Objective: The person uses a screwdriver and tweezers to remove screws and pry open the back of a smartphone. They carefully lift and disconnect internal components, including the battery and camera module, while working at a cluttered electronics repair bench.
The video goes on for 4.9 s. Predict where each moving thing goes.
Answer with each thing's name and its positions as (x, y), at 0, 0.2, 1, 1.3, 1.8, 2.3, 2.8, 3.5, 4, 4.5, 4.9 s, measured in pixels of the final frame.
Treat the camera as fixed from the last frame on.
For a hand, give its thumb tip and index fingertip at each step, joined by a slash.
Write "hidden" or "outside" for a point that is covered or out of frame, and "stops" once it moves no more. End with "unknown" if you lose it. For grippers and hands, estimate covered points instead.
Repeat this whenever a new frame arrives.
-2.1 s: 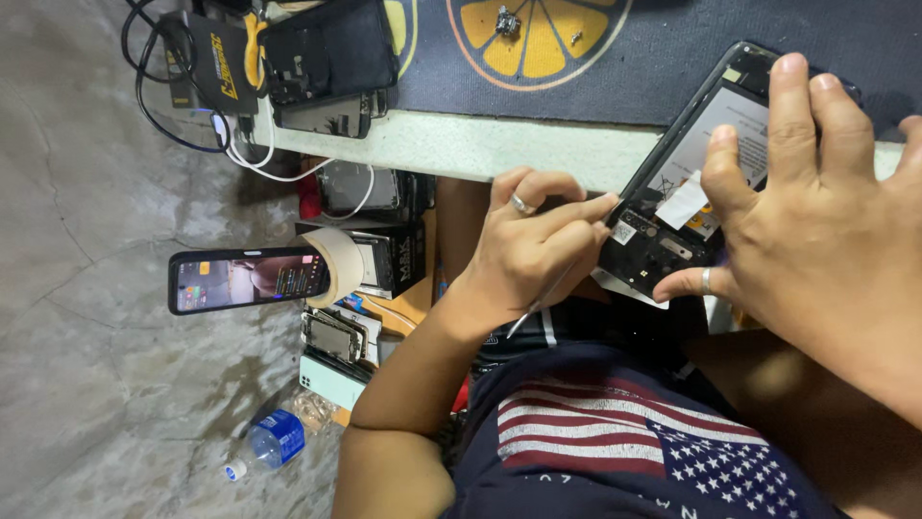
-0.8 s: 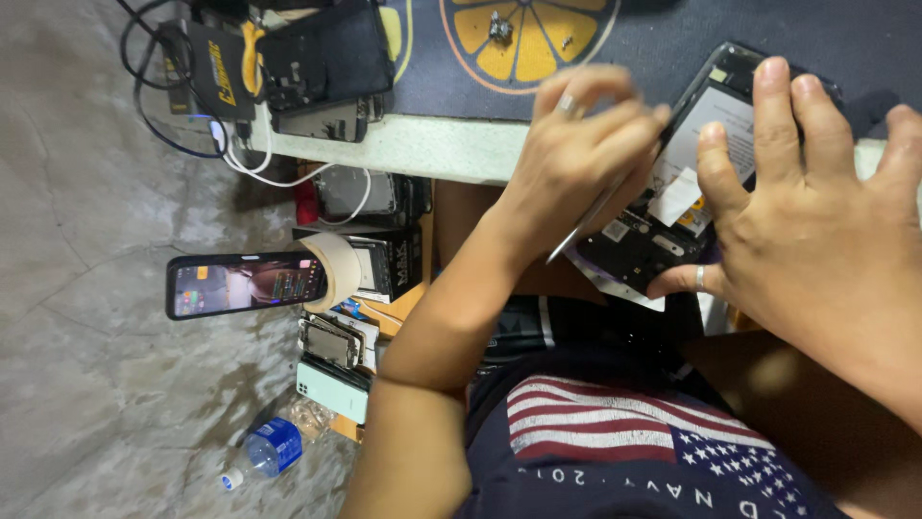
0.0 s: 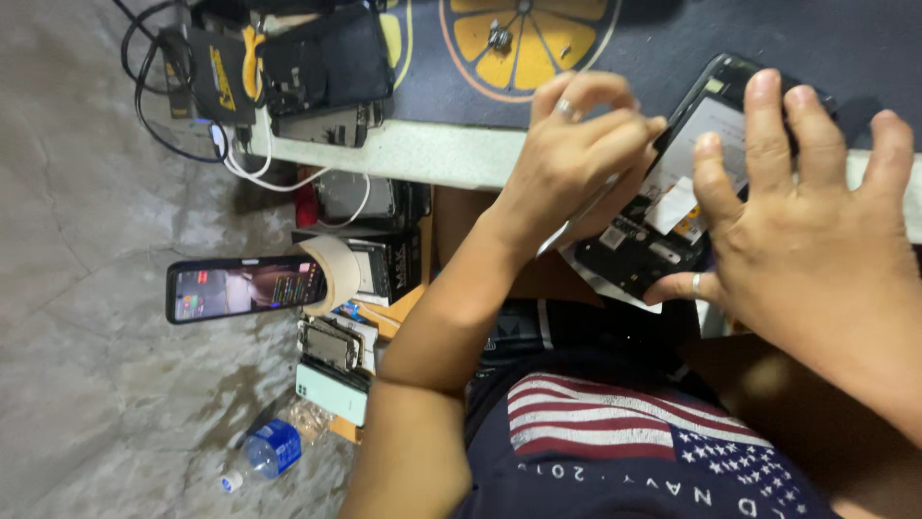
black smartphone with exposed battery: (699, 182) (704, 188) (704, 190) (699, 188) (704, 194) (720, 171) (724, 157) (727, 162) (721, 162) (713, 157) (698, 170)
thin silver pry tool: (594, 199) (579, 227) (605, 196) (631, 164) (640, 150) (479, 232) (515, 246) (594, 201) (640, 164) (413, 171) (544, 102)
left hand: (639, 160)/(649, 144) (637, 174)/(648, 160) (662, 141)/(672, 127) (679, 116)/(697, 83) (699, 102)/(717, 71) (541, 217)/(533, 212) (567, 224)/(553, 221) (643, 174)/(655, 146) (694, 140)/(711, 111) (458, 132)/(448, 163) (546, 105)/(541, 98)
right hand: (666, 292)/(715, 142) (664, 294)/(720, 142) (670, 300)/(718, 146) (668, 301)/(720, 145) (672, 300)/(724, 149) (670, 278)/(766, 129) (681, 257)/(778, 135) (688, 267)/(770, 133) (712, 248)/(767, 126) (731, 232)/(767, 130) (718, 238)/(693, 123)

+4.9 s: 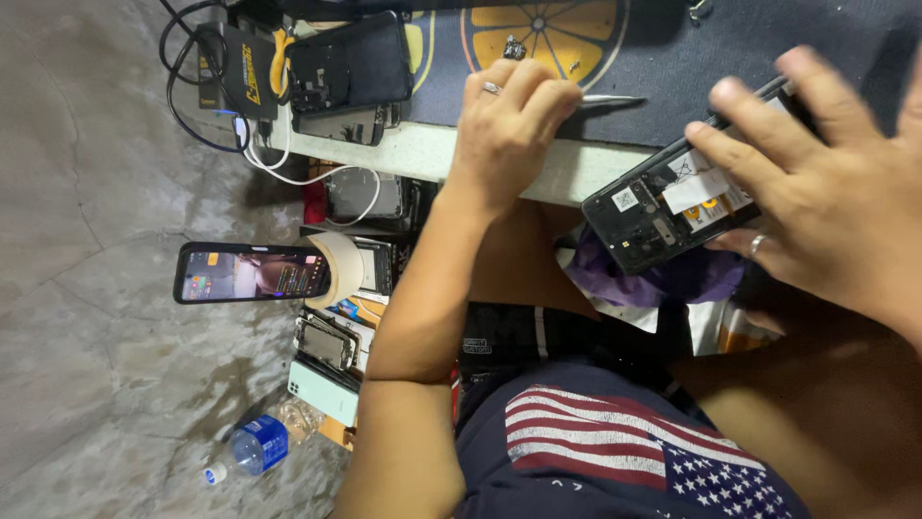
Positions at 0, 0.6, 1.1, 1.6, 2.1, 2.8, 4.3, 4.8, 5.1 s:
black smartphone with exposed battery: (713, 173) (762, 164) (712, 81) (721, 114) (794, 58) (766, 68) (848, 81) (838, 119) (834, 123)
left hand: (572, 102)/(568, 94) (569, 99)/(561, 88) (644, 121)/(634, 50) (647, 125)/(649, 66) (650, 148)/(643, 147) (655, 162)/(637, 157) (699, 194)/(669, 49) (681, 178)/(680, 124) (659, 170)/(680, 136)
right hand: (728, 240)/(712, 127) (717, 224)/(781, 109) (751, 115)/(750, 61) (756, 128)/(763, 56) (785, 86)/(838, 14) (774, 104)/(820, 39) (811, 118)/(789, 108) (815, 161)/(757, 194) (818, 167)/(769, 204)

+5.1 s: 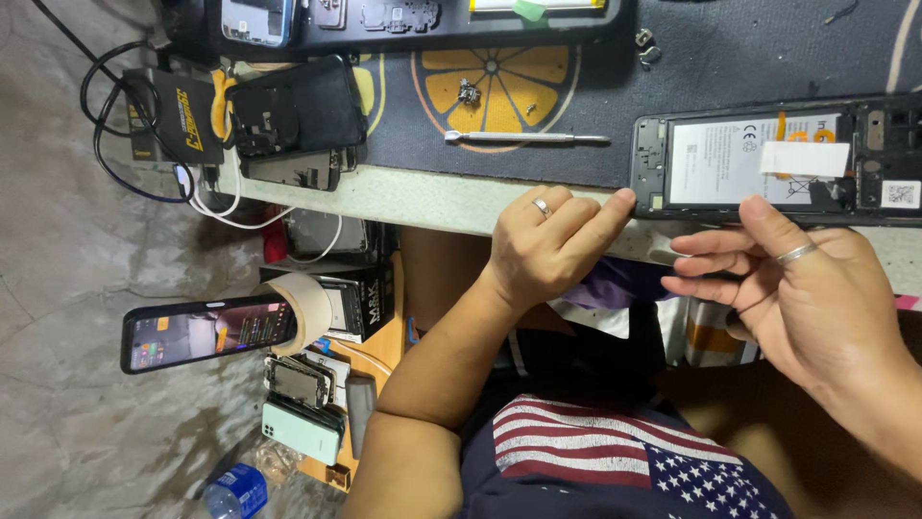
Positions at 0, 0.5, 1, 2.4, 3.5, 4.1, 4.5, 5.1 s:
black smartphone with exposed battery: (785, 161) (785, 161) (765, 165) (731, 160) (731, 160) (731, 160) (731, 160) (742, 155)
thin silver pry tool: (527, 137) (527, 137) (527, 137) (477, 131) stops
silver screwdriver with red cap: outside outside outside outside outside (679, 108) (585, 139) (532, 67)
left hand: (615, 214)/(633, 185) (615, 209)/(623, 183) (599, 206)/(613, 186) (516, 141)/(524, 122) (606, 166)/(591, 123) (610, 145)/(593, 116) (569, 157)/(503, 82) (539, 84)/(469, 33)
right hand: (768, 203)/(725, 237) (701, 259)/(717, 212) (705, 226)/(715, 158) unknown

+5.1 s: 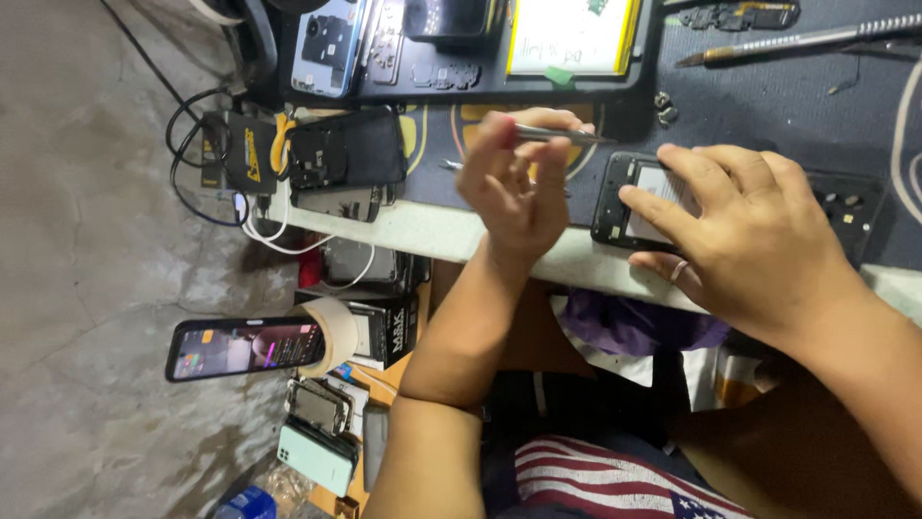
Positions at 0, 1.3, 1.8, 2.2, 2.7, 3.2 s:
black smartphone with exposed battery: (735, 213) (735, 207) (729, 211) (725, 231) (742, 220) (743, 216)
silver screwdriver with red cap: (550, 134) (614, 137) (604, 139) (595, 146) (583, 139) (598, 128)
left hand: (556, 147)/(499, 107) (629, 156)/(616, 117) (620, 150)/(598, 108) (617, 155)/(593, 115) (620, 148)/(621, 117) (614, 142)/(599, 126)
right hand: (637, 262)/(631, 188) (642, 250)/(641, 188) (634, 261)/(634, 194) (635, 201)/(638, 170) (634, 197)/(639, 163) (633, 193)/(641, 162)

